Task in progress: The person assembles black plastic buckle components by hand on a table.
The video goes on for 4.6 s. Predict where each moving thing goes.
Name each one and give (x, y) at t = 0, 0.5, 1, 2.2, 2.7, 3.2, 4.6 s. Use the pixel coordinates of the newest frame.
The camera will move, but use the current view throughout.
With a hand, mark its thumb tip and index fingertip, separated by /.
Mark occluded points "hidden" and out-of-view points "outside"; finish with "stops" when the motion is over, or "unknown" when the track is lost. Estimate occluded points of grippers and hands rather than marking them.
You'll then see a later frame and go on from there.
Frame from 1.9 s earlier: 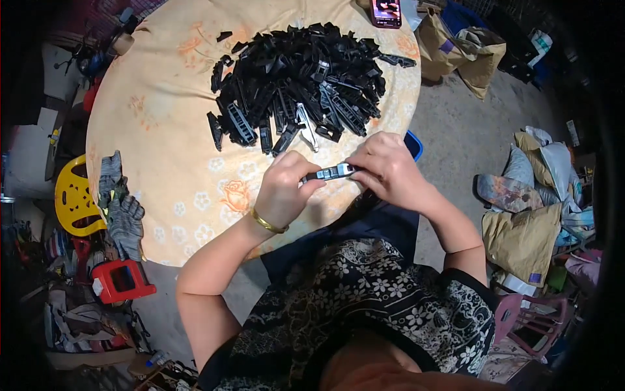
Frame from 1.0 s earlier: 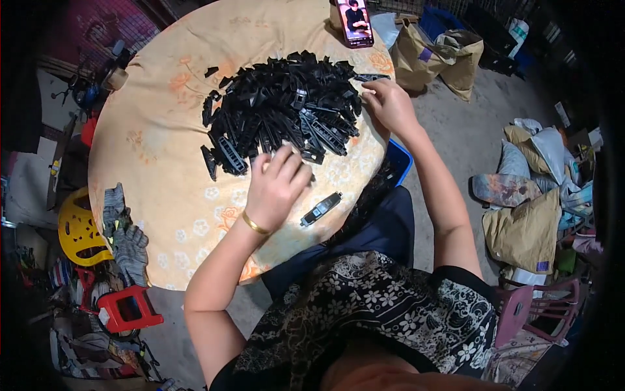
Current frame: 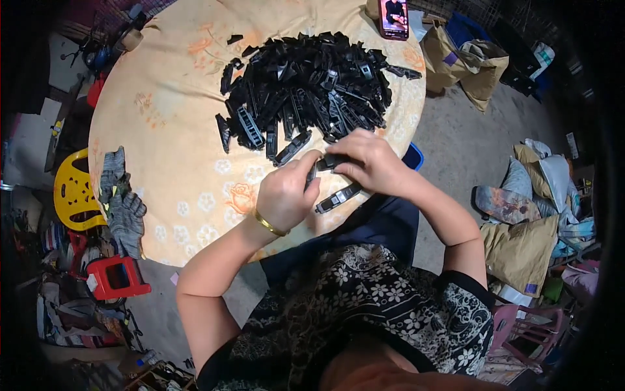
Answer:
black plastic buckle: (311, 174) (325, 183) (334, 187) (339, 201) (339, 201) hidden hidden
black plastic buckle: (292, 148) (292, 148) (292, 148) (334, 181) (330, 187) (334, 193) (334, 193)
black plastic buckle: (271, 142) (271, 142) (271, 142) (271, 142) (271, 142) (272, 137) (325, 181)
left hand: (319, 180)/(318, 159) (316, 186)/(315, 175) (329, 200)/(322, 188) (325, 188)/(322, 176) (327, 198)/(318, 188) (276, 152)/(262, 141) (313, 191)/(307, 179)
right hand: (340, 168)/(333, 150) (347, 186)/(343, 169) (357, 192)/(348, 180) (358, 177)/(355, 162) (347, 193)/(339, 177) (336, 150)/(337, 137) (352, 188)/(345, 173)

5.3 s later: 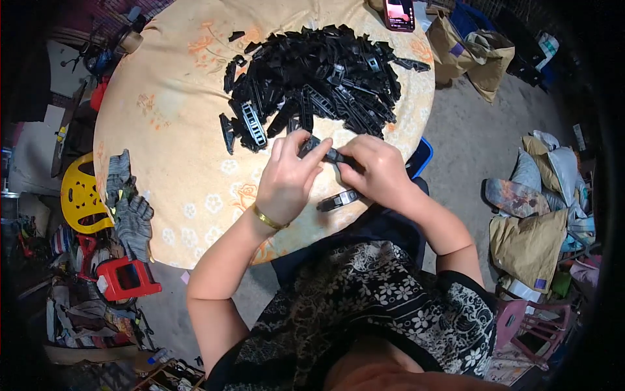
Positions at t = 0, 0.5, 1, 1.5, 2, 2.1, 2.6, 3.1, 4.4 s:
black plastic buckle: (318, 150) (319, 169) (322, 173) (322, 173) (339, 209) stops
black plastic buckle: hidden (283, 114) (283, 114) (283, 114) (283, 114) (285, 116) (330, 167) (334, 171) (341, 200)
left hand: (320, 168)/(329, 142) (328, 192)/(323, 180) (312, 189)/(305, 175) (313, 190)/(307, 184) (291, 134)/(278, 118) (289, 130)/(277, 116) (319, 177)/(315, 170) (323, 184)/(314, 175) (307, 160)/(308, 148)
right hand: (341, 168)/(344, 154) (320, 157)/(303, 143) (345, 178)/(341, 162) (342, 182)/(334, 166) (343, 90)/(349, 75) (332, 79)/(341, 62) (356, 130)/(344, 122) (357, 175)/(352, 157) (338, 81)/(346, 66)

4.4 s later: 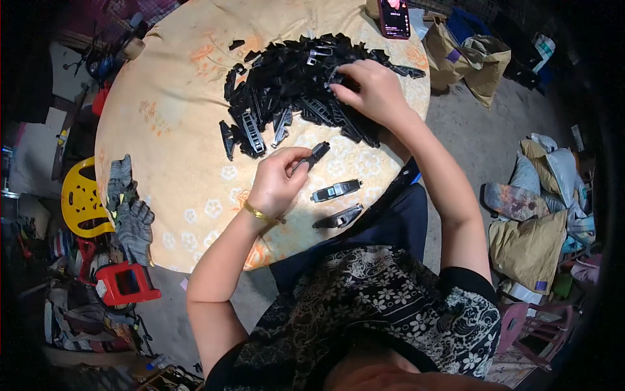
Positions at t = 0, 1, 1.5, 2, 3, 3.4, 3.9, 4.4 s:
black plastic buckle: (312, 156) (321, 180) (324, 179) (330, 185) (333, 195) stops
black plastic buckle: hidden hidden hidden hidden (299, 155) (316, 169) (331, 187) (331, 191)
left hand: (305, 167)/(306, 155) (320, 188)/(321, 175) (320, 188)/(318, 176) (329, 196)/(323, 183) (292, 158)/(299, 142) (309, 181)/(304, 172) (318, 187)/(303, 172) (268, 140)/(262, 121)
right hand: (334, 89)/(342, 74) (353, 173)/(336, 159) (355, 185)/(352, 170) (349, 194)/(348, 179) (358, 178)/(340, 167) (348, 171)/(340, 159) (334, 155)/(338, 141) (334, 123)/(340, 114)

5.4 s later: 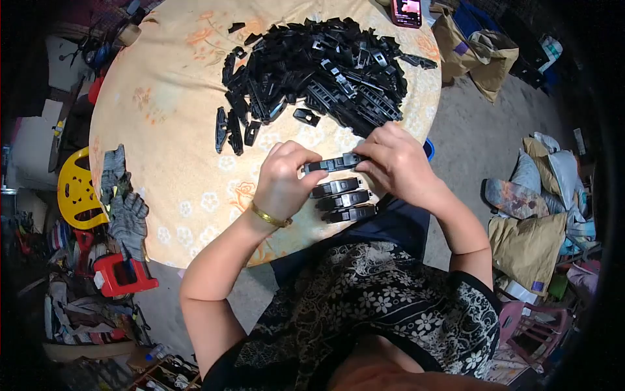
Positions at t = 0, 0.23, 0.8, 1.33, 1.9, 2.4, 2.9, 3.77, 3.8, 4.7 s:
black plastic buckle: (332, 164) (332, 169) (359, 202) (359, 202) (359, 202) (359, 202) (359, 202) (359, 202) (359, 202) hidden
black plastic buckle: hidden hidden (331, 144) (320, 155) (323, 161) (343, 190) (343, 198) stops
black plastic buckle: hidden hidden hidden hidden hidden hidden (318, 158) (319, 160) (317, 161) (336, 195)
left hand: (320, 174)/(318, 165) (327, 179)/(325, 168) (330, 171)/(335, 147) (315, 168)/(313, 152) (314, 174)/(310, 164) (330, 198)/(329, 182) (305, 166)/(315, 156) (310, 170)/(311, 158) (307, 168)/(308, 157) (235, 121)/(211, 110)
right hand: (362, 168)/(359, 152) (351, 176)/(348, 162) (355, 153)/(358, 143) (307, 123)/(299, 111) (356, 163)/(349, 147) (366, 150)/(372, 131) (369, 115)/(367, 104) (338, 162)/(330, 146) (340, 163)/(333, 145) (312, 167)/(303, 154)

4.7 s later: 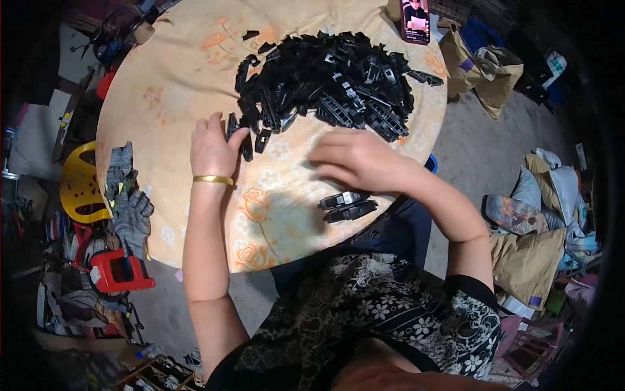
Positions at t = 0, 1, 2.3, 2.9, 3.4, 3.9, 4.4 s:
black plastic buckle: hidden (302, 157) (330, 176) (334, 180) (340, 195) stops
black plastic buckle: hidden (327, 138) (327, 138) (327, 138) (329, 143) (335, 170) (336, 170)
left hand: (246, 128)/(224, 115) (305, 172)/(299, 134) (321, 188)/(316, 178) (329, 196)/(322, 185) (319, 155)/(314, 140) (319, 175)/(322, 165) (321, 176)/(325, 165)
right hand: (320, 177)/(312, 163) (365, 175)/(362, 157) (352, 184)/(351, 169) (350, 193)/(348, 178) (388, 85)/(383, 69) (384, 92)/(374, 81) (380, 96)/(374, 87)

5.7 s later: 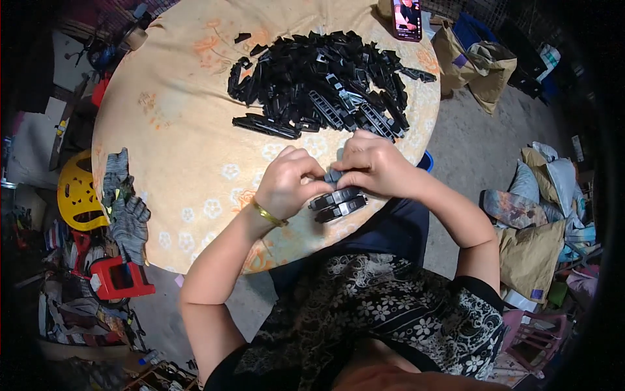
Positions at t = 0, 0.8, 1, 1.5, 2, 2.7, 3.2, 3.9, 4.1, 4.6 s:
black plastic buckle: hidden (327, 166) (325, 166) (319, 166) (317, 171) (327, 186) stops
black plastic buckle: hidden (254, 124) (254, 124) (254, 124) (254, 124) (299, 147) (315, 160) (297, 151) (305, 159) (322, 166)
left hand: (326, 190)/(318, 178) (314, 174)/(312, 162) (316, 173)/(314, 162) (313, 176)/(308, 167) (321, 184)/(311, 176) (287, 152)/(282, 138) (305, 166)/(305, 163) (288, 155)/(300, 139) (288, 157)/(302, 144) (308, 175)/(305, 167)
right hand: (343, 187)/(338, 170) (347, 147)/(336, 137) (341, 154)/(333, 147) (348, 169)/(342, 151) (338, 178)/(334, 164) (300, 134)/(298, 123) (318, 158)/(316, 150) (350, 177)/(348, 166) (355, 174)/(348, 158) (348, 171)/(347, 158)

